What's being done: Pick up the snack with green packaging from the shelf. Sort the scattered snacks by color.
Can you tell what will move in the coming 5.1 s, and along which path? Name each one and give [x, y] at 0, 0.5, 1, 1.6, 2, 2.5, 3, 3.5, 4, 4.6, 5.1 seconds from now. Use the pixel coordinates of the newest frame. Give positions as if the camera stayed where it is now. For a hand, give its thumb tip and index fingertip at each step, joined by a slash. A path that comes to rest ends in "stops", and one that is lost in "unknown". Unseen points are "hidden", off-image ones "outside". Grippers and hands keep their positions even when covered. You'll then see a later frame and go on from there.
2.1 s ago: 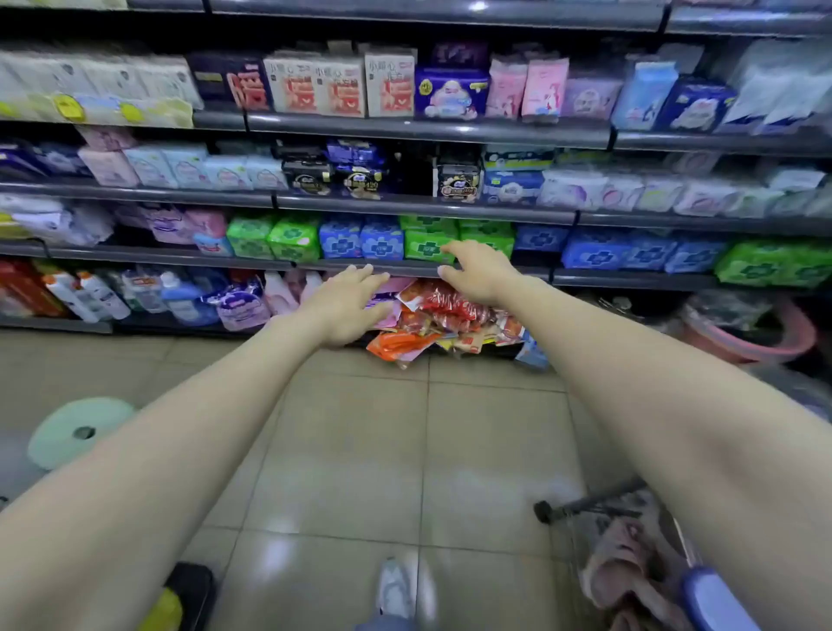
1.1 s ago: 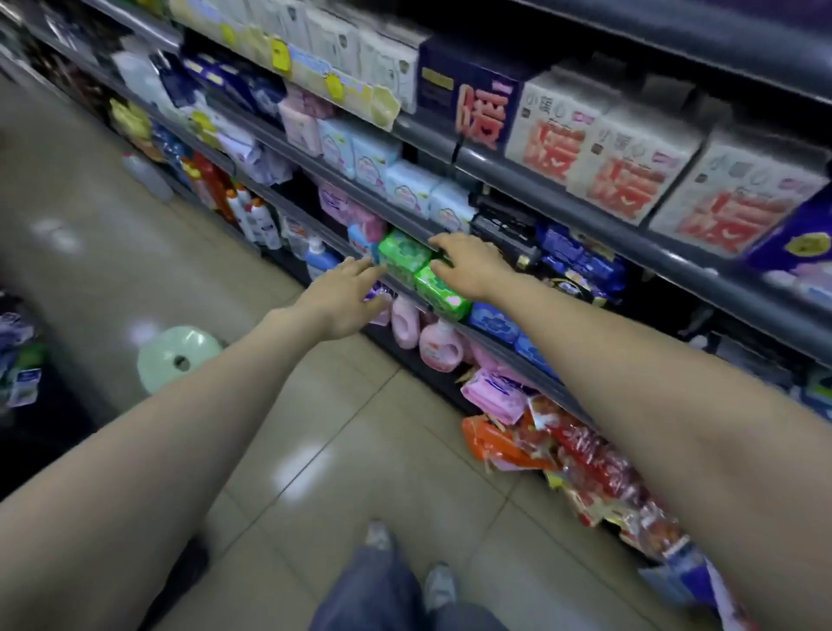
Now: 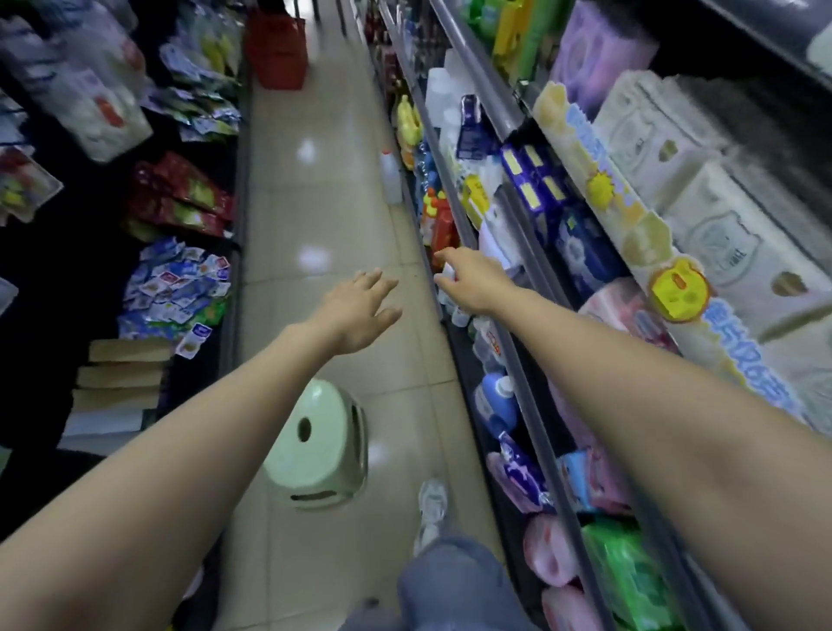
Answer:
blue snack packets: hidden hidden hidden hidden hidden [188, 279] [188, 279] [188, 279] [185, 296] [191, 307] [190, 301]
left hand: [400, 305]/[394, 272] [344, 191]/[335, 174] [284, 118]/[275, 109] [190, 141]/[171, 145] [151, 195]/[135, 204] [156, 247]/[140, 253] [179, 304]/[162, 309] [193, 308]/[166, 310] [179, 312]/[175, 327] [177, 316]/[171, 327] [171, 311]/[171, 315]
right hand: [435, 273]/[437, 253] [365, 173]/[364, 161] [304, 108]/[302, 102] [185, 117]/[174, 118] [139, 173]/[127, 177] [142, 228]/[132, 233] [170, 285]/[156, 287] [192, 297]/[172, 291] [174, 277]/[158, 281] [198, 289]/[178, 281] [184, 300]/[166, 296]

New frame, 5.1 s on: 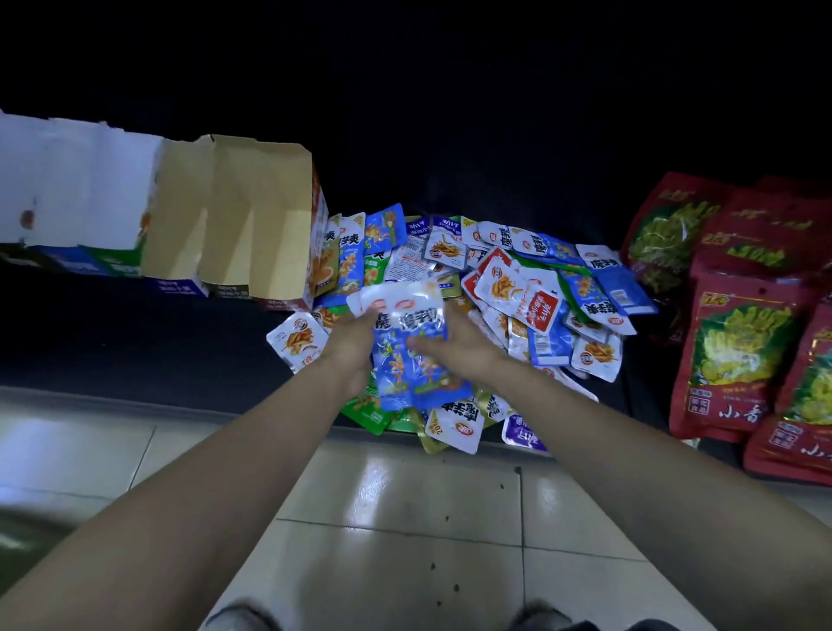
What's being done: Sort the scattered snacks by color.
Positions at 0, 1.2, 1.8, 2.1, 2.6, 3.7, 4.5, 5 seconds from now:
blue snack packets: [413, 346] [113, 336] [44, 343] stops
green and blue snack packets: hidden hidden hidden hidden hidden [565, 298] [486, 307] [515, 314]
left hand: [378, 302]/[384, 303] [13, 378]/outside [81, 345]/[84, 323] [305, 364]/[305, 330] [383, 346]/[379, 309] [492, 338]/[503, 304] [491, 309]/[490, 298] [531, 295]/[509, 305]
right hand: [408, 331]/[444, 293] [88, 348]/[103, 322] [153, 333]/[135, 329] [353, 328]/[345, 316] [465, 312]/[478, 274] [542, 325]/[569, 291] [568, 323]/[601, 301] [526, 345]/[518, 315]

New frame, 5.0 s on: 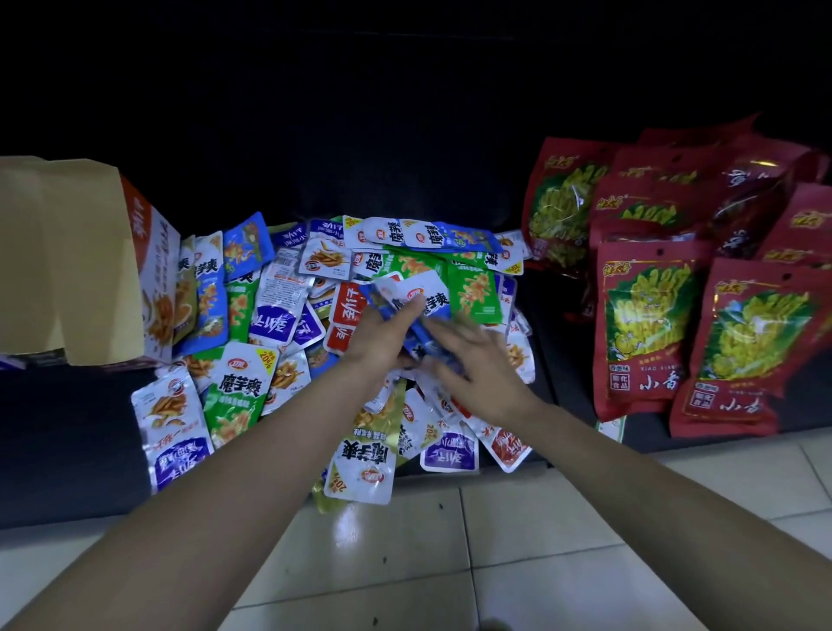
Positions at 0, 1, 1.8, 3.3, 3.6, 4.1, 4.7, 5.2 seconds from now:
green and blue snack packets: [419, 319] [367, 337] outside outside stops
bunch of blue and green snack packets: hidden hidden hidden hidden [427, 307] [427, 324] [430, 327] [329, 300]
left hand: [425, 297]/[409, 310] [368, 335]/[350, 312] outside [335, 361]/[347, 310] [382, 372]/[398, 327] [384, 354]/[398, 323] [374, 333]/[375, 313] [313, 295]/[301, 307]
right hand: [426, 357]/[419, 320] [391, 389]/[372, 365] [4, 473]/outside [431, 346]/[434, 303] [451, 365]/[455, 328] [428, 327]/[442, 295] [425, 309]/[432, 296] [404, 260]/[407, 218]

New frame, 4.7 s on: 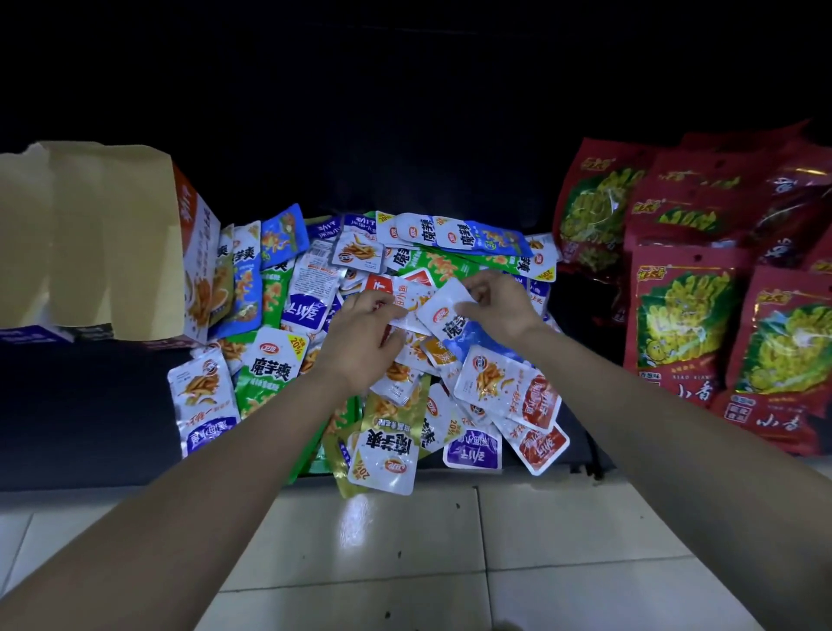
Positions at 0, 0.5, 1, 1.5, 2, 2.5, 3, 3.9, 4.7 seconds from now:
bunch of blue and green snack packets: [458, 323] [366, 293] [361, 301] [362, 305] [402, 303] [361, 325] [381, 318] [382, 323] [204, 347]
left hand: [403, 326]/[404, 307] [346, 285]/[334, 295] [331, 287]/[320, 300] [333, 287]/[325, 292] [347, 271]/[350, 280] [333, 293]/[316, 281] [362, 273]/[316, 274] [343, 296]/[311, 285] outside
right hand: [453, 305]/[460, 293] [434, 256]/[440, 215] [422, 259]/[442, 217] [417, 287]/[437, 225] [390, 275]/[386, 275] [413, 281]/[428, 239] [395, 312]/[378, 290] [384, 312]/[381, 296] [51, 408]/[61, 377]

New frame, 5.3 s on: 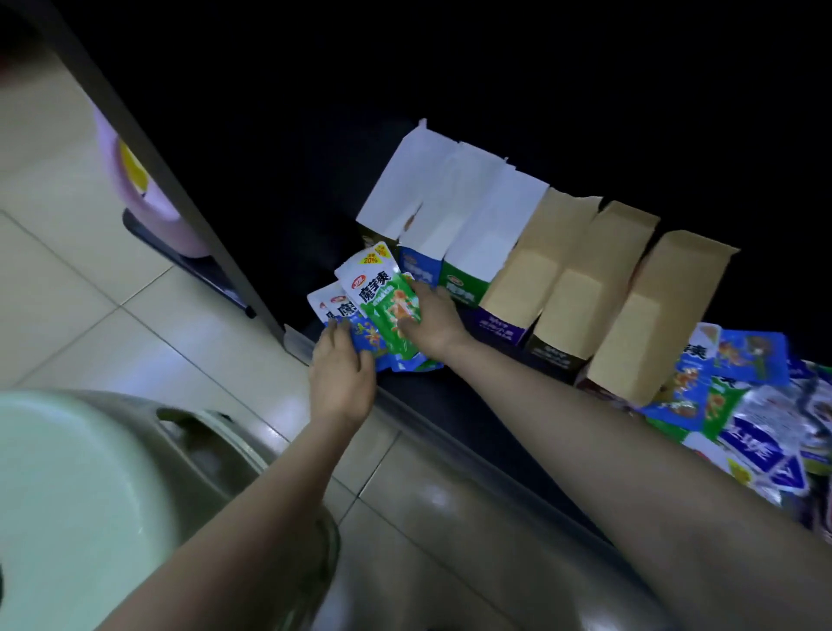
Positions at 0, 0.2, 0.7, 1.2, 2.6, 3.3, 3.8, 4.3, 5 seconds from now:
bunch of blue and green snack packets: [386, 302] [378, 303] [374, 315] [351, 297] stops
green snack packets: hidden hidden hidden hidden outside outside [821, 512] outside outside
left hand: [361, 347]/[347, 324] [356, 350]/[342, 333] [374, 348]/[360, 313] [733, 412]/[724, 399] outside outside [829, 493]/[754, 428] outside/[777, 430] outside/[830, 469]
right hand: [397, 317]/[411, 285] [390, 316]/[419, 281] [410, 328]/[411, 287] [792, 413]/[779, 422] outside outside outside outside outside

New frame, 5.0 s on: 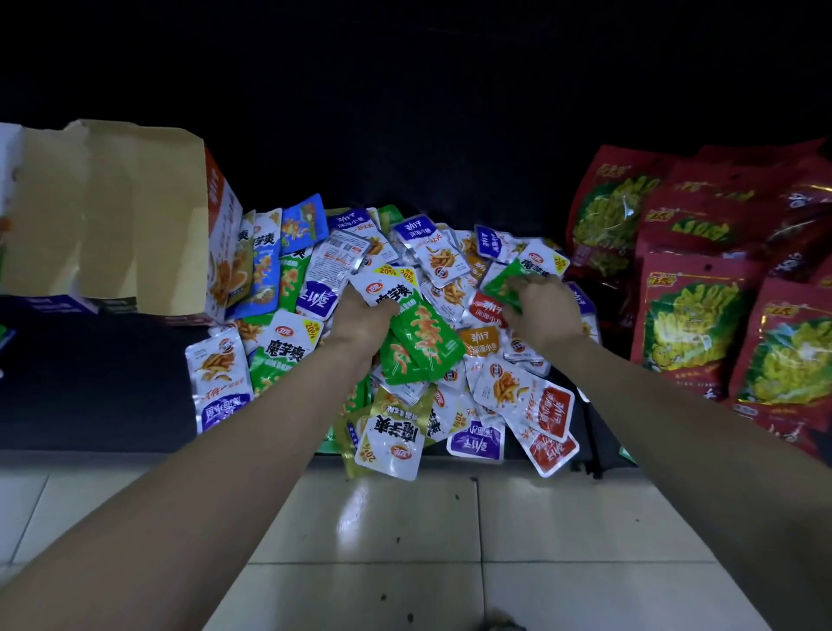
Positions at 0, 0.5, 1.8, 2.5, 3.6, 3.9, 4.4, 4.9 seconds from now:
green snack packets: [412, 325] [402, 316] [226, 360] [11, 316] outside stops
purple and white snack packet: hidden hidden [304, 329] hidden [228, 304] [277, 330] [317, 364] [354, 347]
left hand: [394, 303]/[381, 287] [361, 274]/[377, 296] [148, 362]/[149, 332] outside outside [231, 377]/[216, 345] [312, 400]/[257, 338] [280, 360]/[250, 347]
right hand: [508, 297]/[517, 282] [443, 340]/[407, 315] [310, 311]/[322, 284] outside outside [281, 318]/[276, 290] [335, 439]/[330, 343] [373, 372]/[374, 303]

